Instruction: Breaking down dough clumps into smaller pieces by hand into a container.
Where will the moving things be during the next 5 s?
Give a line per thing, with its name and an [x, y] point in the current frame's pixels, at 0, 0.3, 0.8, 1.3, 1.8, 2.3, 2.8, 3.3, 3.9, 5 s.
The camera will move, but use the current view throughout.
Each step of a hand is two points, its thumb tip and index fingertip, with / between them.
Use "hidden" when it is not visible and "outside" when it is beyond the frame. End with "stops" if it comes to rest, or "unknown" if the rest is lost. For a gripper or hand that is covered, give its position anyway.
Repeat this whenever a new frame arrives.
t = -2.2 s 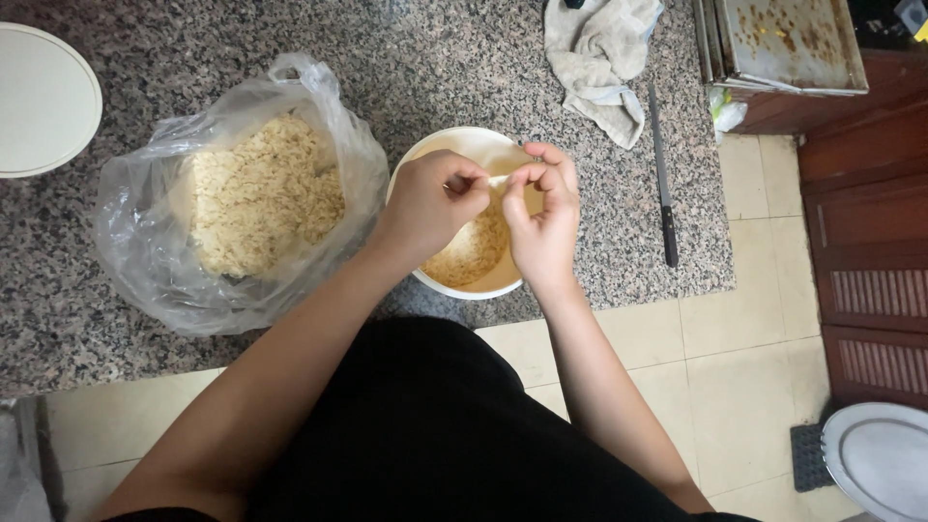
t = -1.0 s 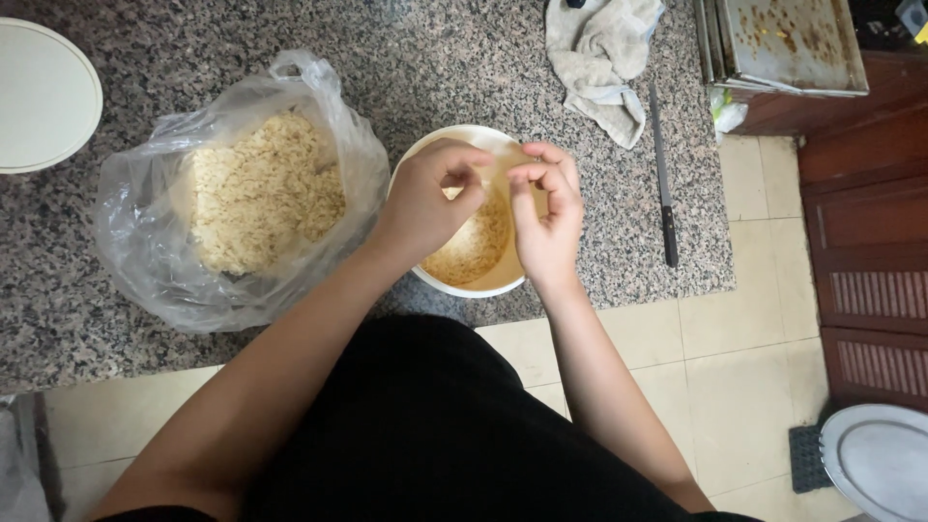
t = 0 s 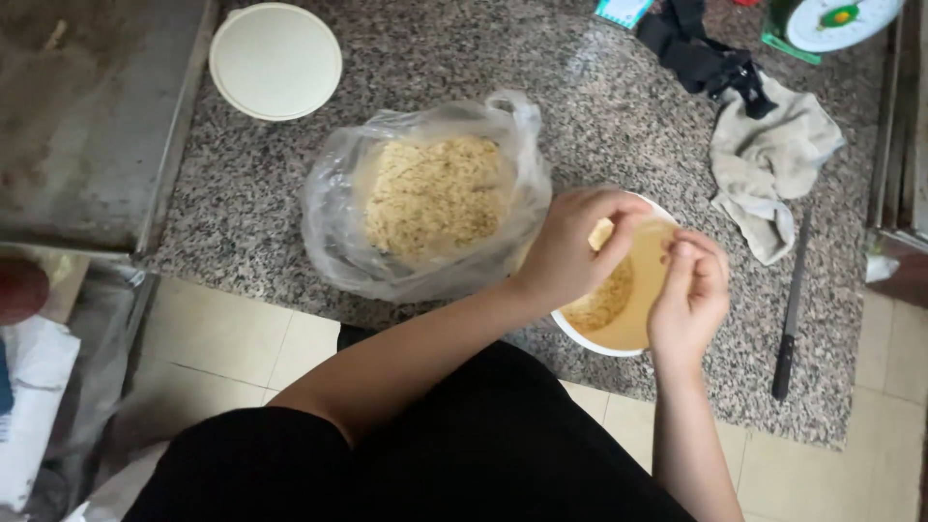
pale dough clump: hidden hidden hidden [377, 206] [435, 208] [656, 258] [666, 247] [675, 242] [667, 240] [672, 250]
left hand: [634, 219]/[652, 207] [431, 223]/[448, 196] [386, 221]/[376, 204] [378, 216]/[373, 208] [428, 222]/[437, 193] [666, 254]/[669, 239] [656, 243]/[663, 227] [672, 241]/[661, 238] [661, 237]/[656, 234] [662, 253]/[663, 242]
right hand: [684, 244]/[664, 258] [673, 246]/[667, 254] [674, 246]/[668, 248] [677, 246]/[671, 248] [677, 253]/[671, 256] [692, 259]/[680, 249] [686, 248]/[683, 243] [691, 245]/[685, 237] [681, 251]/[680, 248] [690, 257]/[682, 257]

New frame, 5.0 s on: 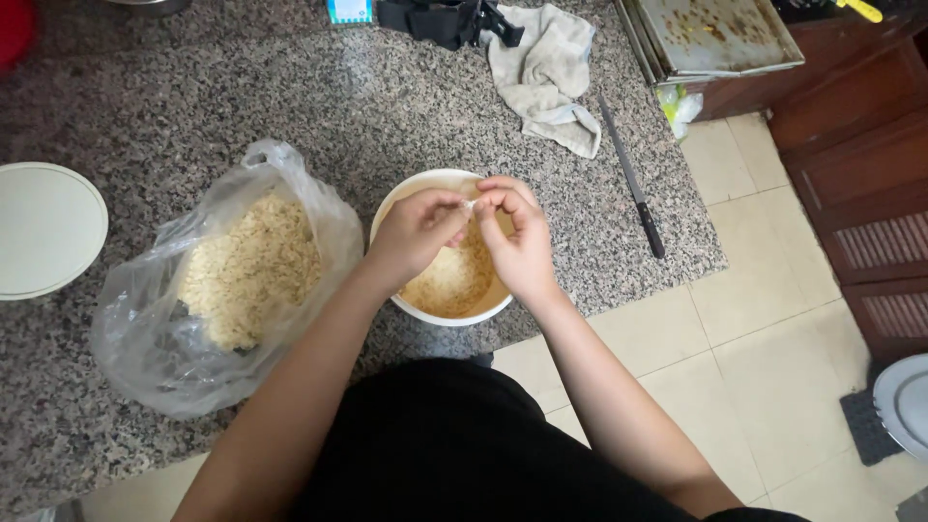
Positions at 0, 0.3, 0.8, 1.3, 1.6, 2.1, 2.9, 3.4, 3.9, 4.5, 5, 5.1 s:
pale dough clump: [470, 206] [462, 202] [439, 213] [467, 210] [458, 208] [455, 208] [450, 209] [443, 203] [444, 205] [443, 203] [430, 220] [430, 221]
left hand: [464, 213]/[466, 199] [458, 204]/[460, 198] [435, 202]/[444, 197] [461, 216]/[461, 211] [454, 213]/[459, 211] [443, 197]/[449, 200] [445, 214]/[442, 180] [449, 211]/[440, 176] [451, 211]/[442, 175] [452, 212]/[442, 176] [464, 214]/[465, 205] [464, 214]/[464, 206]
right hand: [482, 205]/[477, 209] [471, 211]/[473, 207] [484, 209]/[482, 211] [485, 206]/[482, 209] [496, 201]/[490, 206] [507, 201]/[493, 214] [461, 212]/[459, 207] [483, 210]/[483, 192] [475, 210]/[474, 202] [486, 201]/[483, 200] [472, 205]/[470, 205] [471, 205]/[469, 204]

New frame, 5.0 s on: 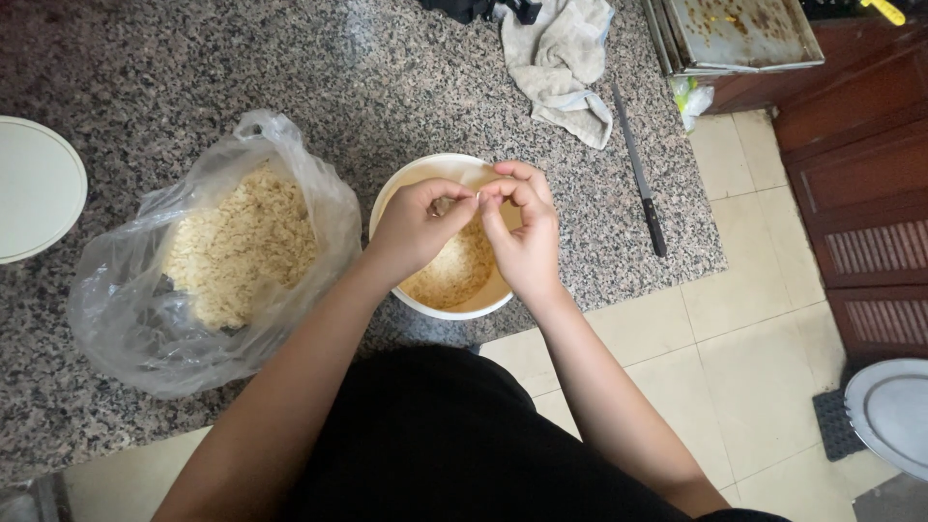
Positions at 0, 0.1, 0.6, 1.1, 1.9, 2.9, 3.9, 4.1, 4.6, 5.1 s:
pale dough clump: [439, 207] [439, 208] [453, 198] [452, 195] [453, 203] [448, 185] [444, 185] [437, 184] [441, 199] [443, 199]
left hand: [475, 203]/[476, 194] [475, 203]/[475, 195] [465, 198]/[468, 193] [462, 198]/[464, 191] [443, 168]/[455, 156] [457, 193]/[452, 158] [456, 193]/[452, 160] [450, 191]/[461, 173] [471, 200]/[471, 191] [472, 201]/[471, 193]
right hand: [486, 195]/[484, 196] [485, 196]/[484, 195] [479, 199]/[481, 200] [498, 188]/[495, 192] [468, 205]/[472, 189] [502, 192]/[503, 175] [497, 192]/[495, 195] [505, 189]/[502, 193] [484, 193]/[482, 192] [481, 192]/[481, 194]

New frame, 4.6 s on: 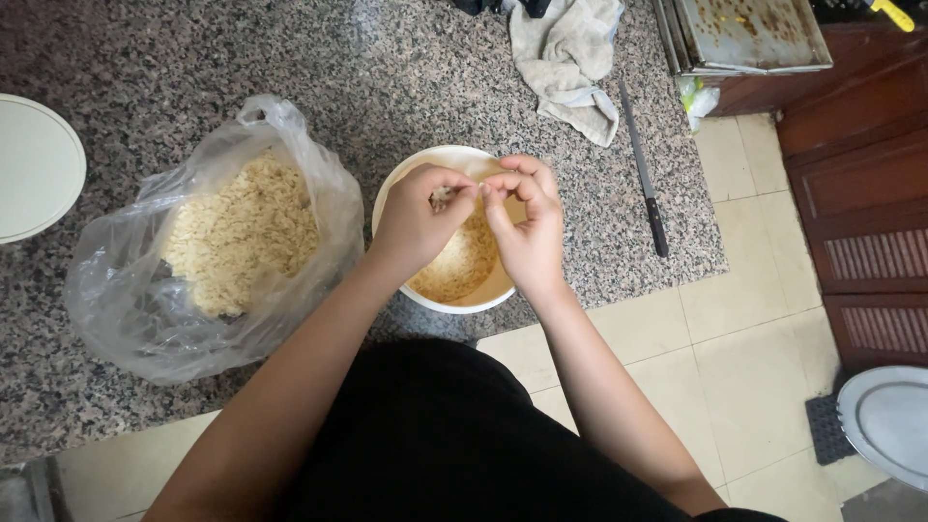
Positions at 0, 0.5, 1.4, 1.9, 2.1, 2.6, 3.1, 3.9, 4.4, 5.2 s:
left hand: [475, 194]/[474, 186] [475, 196]/[474, 187] [468, 191]/[468, 186] [471, 191]/[469, 184] [468, 192]/[467, 185] [462, 192]/[468, 174] [452, 184]/[467, 155] [459, 183]/[461, 157] [462, 187]/[461, 159] [456, 186]/[464, 170]
right hand: [488, 188]/[486, 187] [485, 186]/[485, 188] [494, 186]/[493, 189] [480, 193]/[481, 187] [490, 189]/[489, 191] [503, 185]/[493, 184] [486, 187]/[479, 182] [503, 182]/[500, 183] [483, 190]/[485, 194] [510, 176]/[505, 183]

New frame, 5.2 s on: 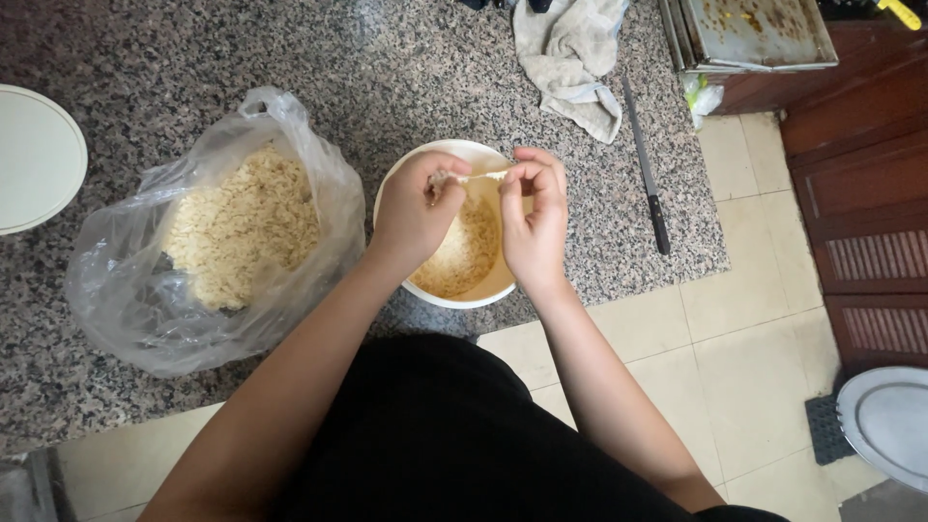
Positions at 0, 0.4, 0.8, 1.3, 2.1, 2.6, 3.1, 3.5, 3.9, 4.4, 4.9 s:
left hand: [458, 183]/[467, 167] [475, 189]/[473, 180] [475, 186]/[473, 180] [474, 187]/[470, 181] [469, 191]/[466, 184] [465, 184]/[461, 183] [472, 188]/[469, 184] [472, 186]/[470, 185] [476, 186]/[472, 179] [472, 193]/[469, 185] [474, 191]/[468, 186]
right hand: [513, 174]/[508, 181] [497, 177]/[496, 182] [484, 190]/[486, 190] [485, 189]/[486, 192] [498, 183]/[494, 186] [531, 174]/[523, 187] [482, 189]/[482, 178] [480, 189]/[481, 185] [490, 182]/[485, 184] [484, 186]/[479, 187] [480, 187]/[478, 190]

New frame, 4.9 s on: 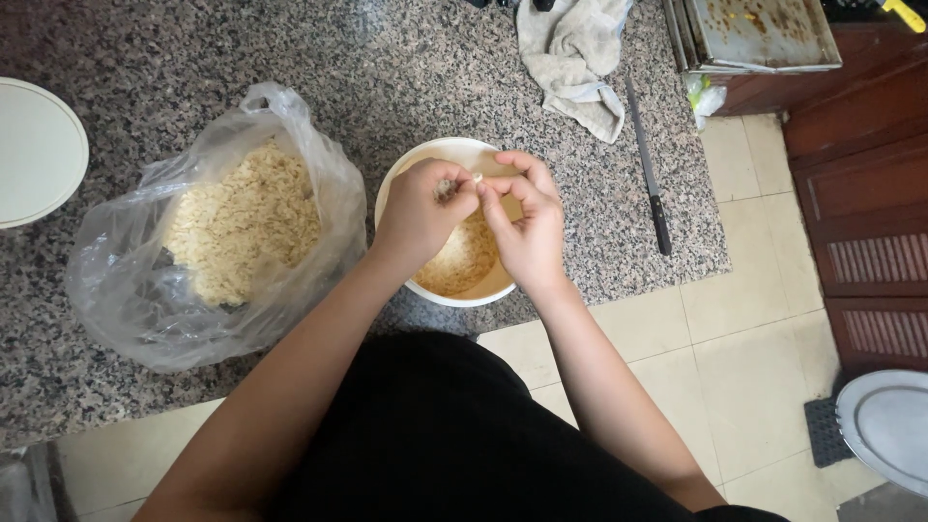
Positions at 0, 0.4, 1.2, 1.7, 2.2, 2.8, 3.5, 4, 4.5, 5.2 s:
left hand: [476, 190]/[470, 186] [472, 188]/[467, 184] [462, 182]/[477, 166] [467, 183]/[479, 154] [461, 186]/[471, 150] [459, 188]/[465, 139] [476, 185]/[474, 178] stops
right hand: [482, 186]/[480, 189] [499, 181]/[494, 182] [487, 183]/[486, 172] [494, 183]/[493, 182] [501, 176]/[501, 173] [488, 185]/[486, 184] [488, 176]/[486, 180] [519, 169]/[510, 180] [507, 171]/[497, 189] [486, 184]/[482, 182]

